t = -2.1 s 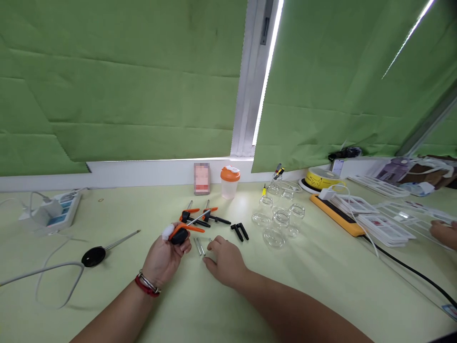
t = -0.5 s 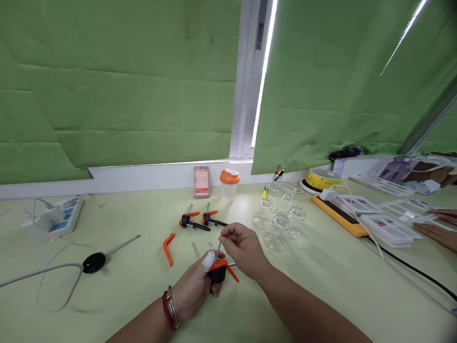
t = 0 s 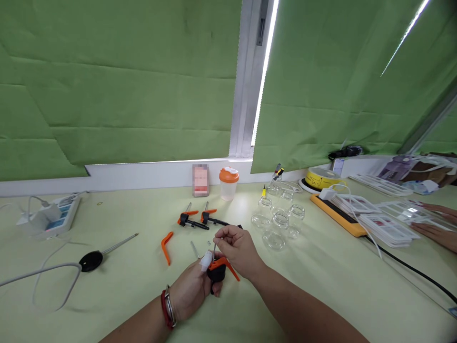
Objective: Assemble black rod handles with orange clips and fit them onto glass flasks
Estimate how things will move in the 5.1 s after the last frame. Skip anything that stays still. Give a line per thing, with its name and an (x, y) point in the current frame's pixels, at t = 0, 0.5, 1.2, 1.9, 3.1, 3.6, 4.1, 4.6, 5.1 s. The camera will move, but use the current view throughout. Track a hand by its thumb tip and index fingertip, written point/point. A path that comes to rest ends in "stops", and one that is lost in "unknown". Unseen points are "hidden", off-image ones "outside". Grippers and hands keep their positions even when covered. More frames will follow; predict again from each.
black stopper with metal rod and orange clip: (216, 272) (215, 270) (214, 268) (212, 266) (191, 246) stops
black L-shaped handle: (234, 231) (234, 231) (234, 231) (234, 231) (216, 248) (217, 250) (216, 252) (215, 253) (212, 254)
short metal pin: (214, 251) (211, 255) (212, 269) (212, 286) (200, 255) hidden hidden hidden hidden
left hand: (212, 249)/(225, 264) (210, 245)/(219, 266) (209, 244)/(224, 260) (221, 266)/(222, 262) (197, 237)/(195, 238) (207, 254)/(200, 241) (206, 252)/(199, 244) (206, 251)/(198, 246) (206, 251)/(199, 241)
right hand: (213, 240)/(216, 240) (211, 247)/(212, 247) (213, 276)/(204, 271) (218, 253)/(216, 251) (222, 253)/(224, 254) (222, 254)/(213, 253) (219, 256)/(211, 255) (218, 259)/(211, 256) (218, 260)/(204, 253)

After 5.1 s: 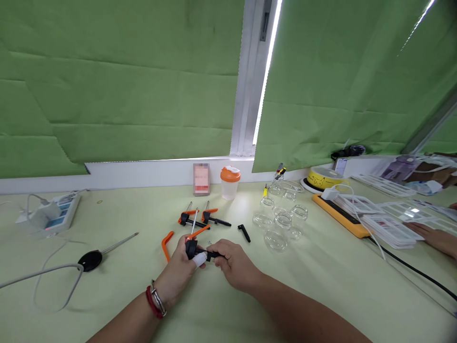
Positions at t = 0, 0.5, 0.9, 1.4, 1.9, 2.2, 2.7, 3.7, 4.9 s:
black stopper with metal rod and orange clip: (192, 248) (191, 240) (193, 245) (197, 246) (202, 247) (200, 246) (203, 244) (201, 247) (202, 247)
black L-shaped handle: (214, 254) (208, 261) (209, 266) (206, 268) (207, 269) (209, 268) (213, 276) (215, 284) (215, 284)
left hand: (207, 252)/(200, 241) (210, 264)/(192, 228) (211, 270)/(200, 233) (212, 278)/(208, 233) (213, 279)/(207, 236) (211, 278)/(203, 236) (217, 289)/(205, 231) (220, 294)/(214, 236) (221, 290)/(216, 239)
right hand: (219, 260)/(205, 254) (207, 263)/(200, 255) (207, 266)/(201, 258) (203, 275)/(202, 259) (207, 277)/(201, 240) (207, 273)/(203, 237) (206, 271)/(203, 236) (205, 272)/(212, 233) (204, 270)/(211, 234)

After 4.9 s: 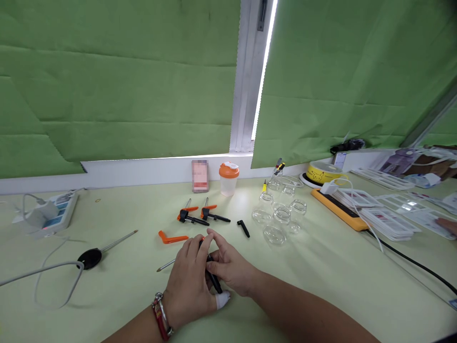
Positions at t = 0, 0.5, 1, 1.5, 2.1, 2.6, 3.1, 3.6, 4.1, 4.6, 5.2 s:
black stopper with metal rod and orange clip: (201, 244) (201, 263) (204, 279) stops
left hand: (221, 285)/(214, 235) (217, 280)/(209, 239) (208, 261)/(216, 256) (207, 262)/(216, 257) (210, 260)/(218, 263) (210, 262)/(214, 265) stops
right hand: (204, 266)/(210, 231) (219, 238)/(214, 231) (217, 246)/(213, 252) (221, 254)/(220, 255) (213, 260)/(211, 260) (207, 275)/(209, 272) (205, 282)/(209, 273) (205, 282)/(209, 274) (207, 292)/(211, 274) (206, 286)/(215, 272) (207, 286)/(215, 273)

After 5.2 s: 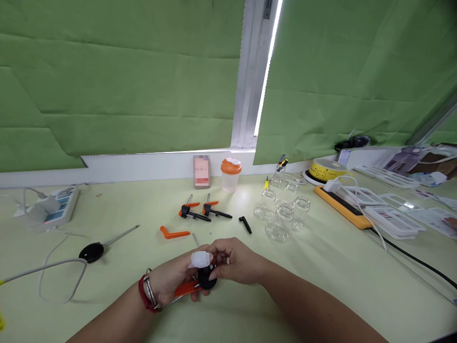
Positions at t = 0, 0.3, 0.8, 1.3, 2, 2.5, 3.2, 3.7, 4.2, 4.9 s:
black stopper with metal rod and orange clip: (206, 277) (206, 278) (206, 276) (206, 276) (205, 276) (206, 275) (208, 267) (188, 220) (213, 203) (218, 202)
black stopper with metal rod: (91, 252) (91, 252) (91, 252) (91, 252) (91, 252) (91, 252) (91, 252) (91, 252) (91, 252) (100, 267)
black L-shaped handle: hidden hidden hidden hidden hidden hidden hidden (203, 261) (225, 209) (229, 208)
left hand: (211, 258)/(217, 262) (211, 257)/(217, 261) (211, 255)/(217, 261) (211, 254)/(218, 260) (211, 254)/(216, 261) (209, 250)/(215, 270) (202, 242)/(218, 255) (220, 276)/(202, 223) (153, 225)/(146, 208) (143, 239)/(145, 235)
right hand: (210, 281)/(217, 269) (209, 280)/(217, 269) (209, 280)/(214, 266) (209, 278)/(213, 267) (208, 279)/(213, 267) (207, 277)/(213, 266) (208, 265)/(215, 258) (205, 267)/(208, 273) (234, 211)/(231, 215) (237, 210)/(235, 213)

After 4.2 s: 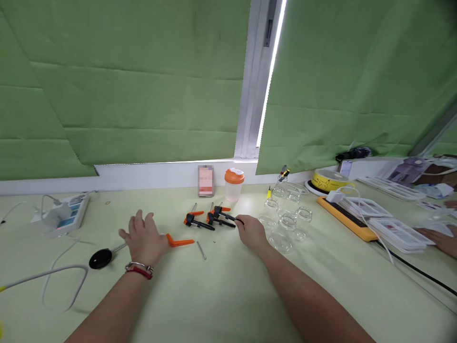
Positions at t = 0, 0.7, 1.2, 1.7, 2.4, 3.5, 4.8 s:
black stopper with metal rod: (101, 258) (110, 272) (126, 290) (148, 279) (177, 265) (201, 252) (204, 263)
orange angled clip: (177, 243) (177, 243) (177, 243) (177, 243) (191, 234) (224, 246) (215, 255)
left hand: (159, 232)/(154, 216) (149, 246)/(151, 242) (169, 259)/(174, 259) (204, 268)/(203, 271) (184, 276)/(180, 267) (215, 263)/(211, 245) (202, 241)/(213, 242)
right hand: (239, 220)/(235, 224) (241, 220)/(239, 222) (237, 221)/(233, 221) (204, 244)/(197, 242) (206, 235)/(206, 240) (236, 258)/(238, 264) (232, 257)/(232, 274)

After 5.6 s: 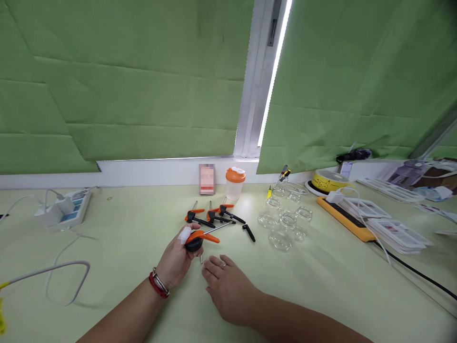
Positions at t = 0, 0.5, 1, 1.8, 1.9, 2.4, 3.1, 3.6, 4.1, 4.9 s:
black stopper with metal rod: (193, 243) (197, 245) (208, 256) (221, 272) (221, 272) (221, 273) (219, 273) (213, 270) (219, 273) (202, 246)
orange angled clip: (204, 235) (207, 238) (218, 248) (230, 264) (230, 264) (231, 265) (218, 264) (209, 261) (208, 250) (207, 235)
short metal pin: (201, 258) (199, 268) (207, 280) (224, 249) (224, 249) (223, 250) hidden hidden (221, 288) (208, 258)
left hand: (192, 226)/(200, 227) (196, 229)/(203, 230) (209, 236)/(216, 244) (220, 247)/(228, 266) (219, 246)/(228, 266) (218, 246)/(229, 266) (218, 245)/(222, 267) (212, 239)/(227, 252) (221, 260)/(234, 256) (213, 242)/(211, 240)
right hand: (209, 290)/(200, 269) (206, 293)/(200, 288) (199, 317)/(197, 320) (230, 239)/(226, 239) (229, 239)/(225, 240) (230, 241)/(224, 242) (226, 257)/(215, 262) (214, 275)/(207, 271) (221, 275)/(214, 278) (247, 229)/(246, 224)

